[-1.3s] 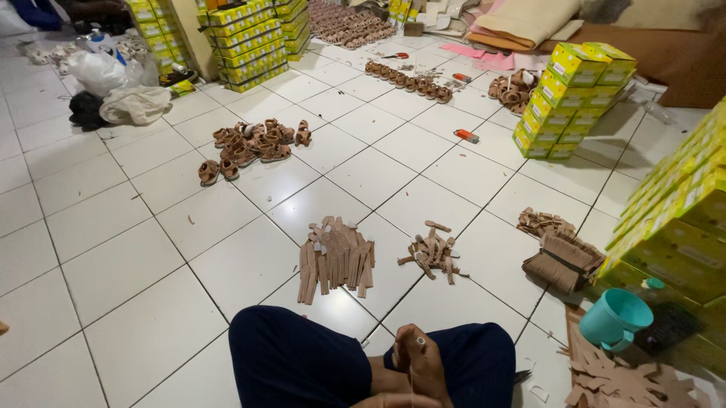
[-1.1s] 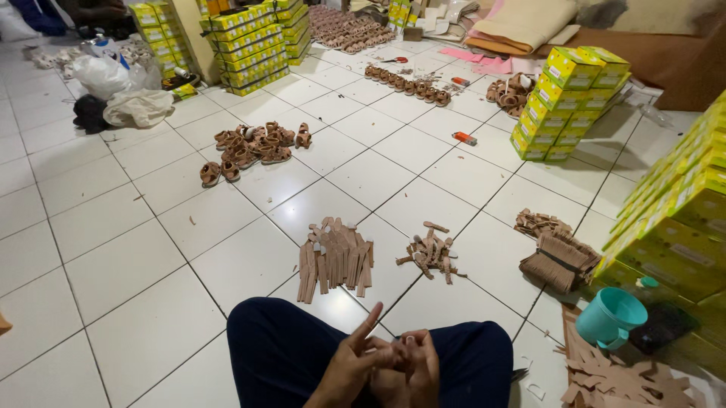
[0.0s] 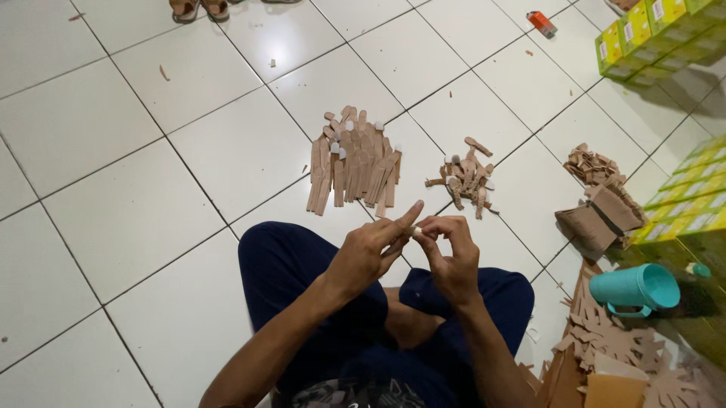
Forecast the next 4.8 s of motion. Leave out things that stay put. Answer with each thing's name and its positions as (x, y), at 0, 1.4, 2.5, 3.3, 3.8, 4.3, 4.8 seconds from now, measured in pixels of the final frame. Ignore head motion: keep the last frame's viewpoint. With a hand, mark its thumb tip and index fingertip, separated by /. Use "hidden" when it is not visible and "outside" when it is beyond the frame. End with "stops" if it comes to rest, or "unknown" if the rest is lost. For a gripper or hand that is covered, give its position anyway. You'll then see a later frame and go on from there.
braided tan sandal strap: (406, 233) (387, 235) (400, 233) (392, 239) (459, 199) stops
small whitish cylindrical stick: (417, 231) (451, 274) (438, 252) (412, 258) (455, 241) (425, 241) (427, 240)
left hand: (412, 244)/(423, 202) (408, 234)/(403, 219) (400, 225)/(403, 220) (401, 234)/(402, 229) (400, 229)/(397, 222) (390, 186)/(380, 182) (397, 227)/(390, 227)
right hand: (415, 237)/(426, 230) (432, 264)/(422, 262) (422, 243)/(419, 243) (398, 246)/(396, 247) (442, 224)/(447, 225) (415, 237)/(419, 230) (418, 231)/(416, 228)

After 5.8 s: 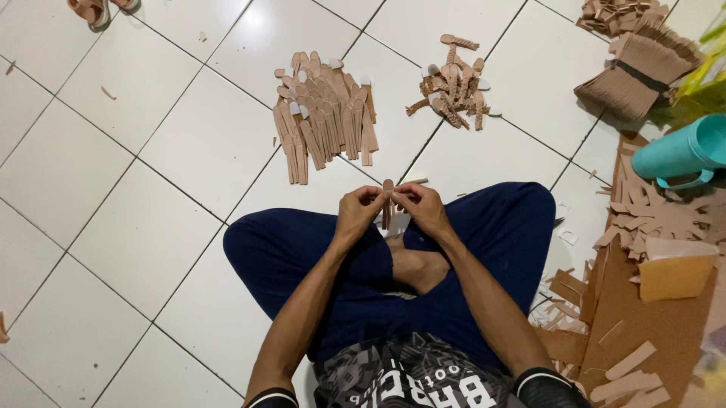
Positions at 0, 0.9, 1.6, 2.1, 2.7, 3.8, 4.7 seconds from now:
tan split-end sandal strap: (388, 198) (386, 196) (333, 173) (383, 214) (401, 219) stops
left hand: (389, 192)/(387, 193) (388, 195)/(390, 196) (330, 168)/(336, 167) (385, 211)/(388, 211) (392, 216)/(398, 220) (393, 227)/(395, 221) (394, 225)/(399, 224)
right hand: (390, 192)/(388, 190) (390, 191)/(388, 187) (397, 189)/(398, 184) (394, 211)/(391, 207) (404, 212)/(405, 208) (405, 220)/(401, 217) (407, 222)/(405, 215)

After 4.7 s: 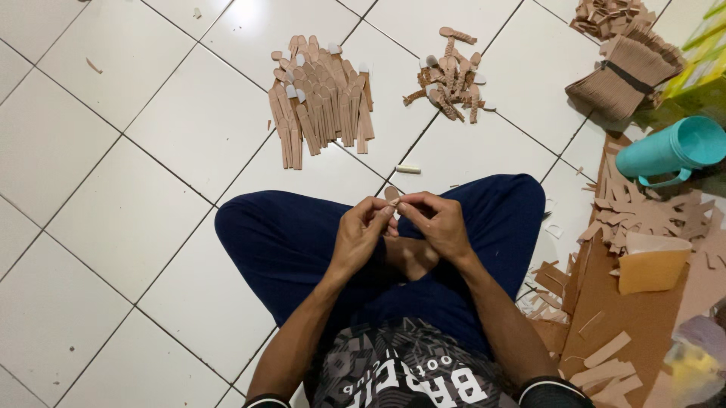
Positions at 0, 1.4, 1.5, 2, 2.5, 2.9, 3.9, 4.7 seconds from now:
left hand: (390, 208)/(396, 207) (389, 211)/(380, 206) (389, 209)/(382, 205) (389, 212)/(389, 209) (383, 208)/(383, 208) (387, 205)/(388, 202) (393, 209)/(393, 203) (386, 209)/(386, 207)
right hand: (403, 206)/(401, 199) (396, 208)/(392, 211) (396, 205)/(390, 209) (399, 203)/(395, 202) (395, 214)/(395, 206) (397, 208)/(395, 203) (403, 206)/(396, 203) (400, 207)/(400, 199)

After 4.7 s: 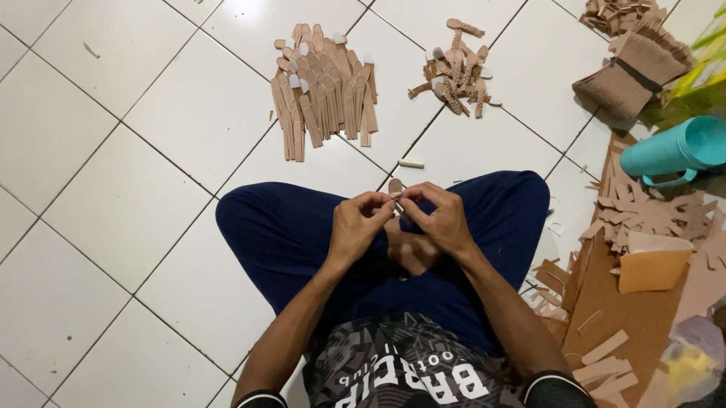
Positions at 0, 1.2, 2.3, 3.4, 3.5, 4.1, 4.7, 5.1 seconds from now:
tan split-end sandal strap: (396, 196) (404, 194) (386, 182) (392, 175) (393, 175) (393, 171) stops
left hand: (391, 205)/(391, 202) (402, 203)/(401, 201) (387, 185)/(386, 191) (388, 173)/(396, 178) (390, 172)/(397, 178) (394, 172)/(397, 177) stops
right hand: (405, 202)/(405, 195) (412, 203)/(405, 198) (393, 186)/(393, 183) (397, 174)/(394, 173) stops

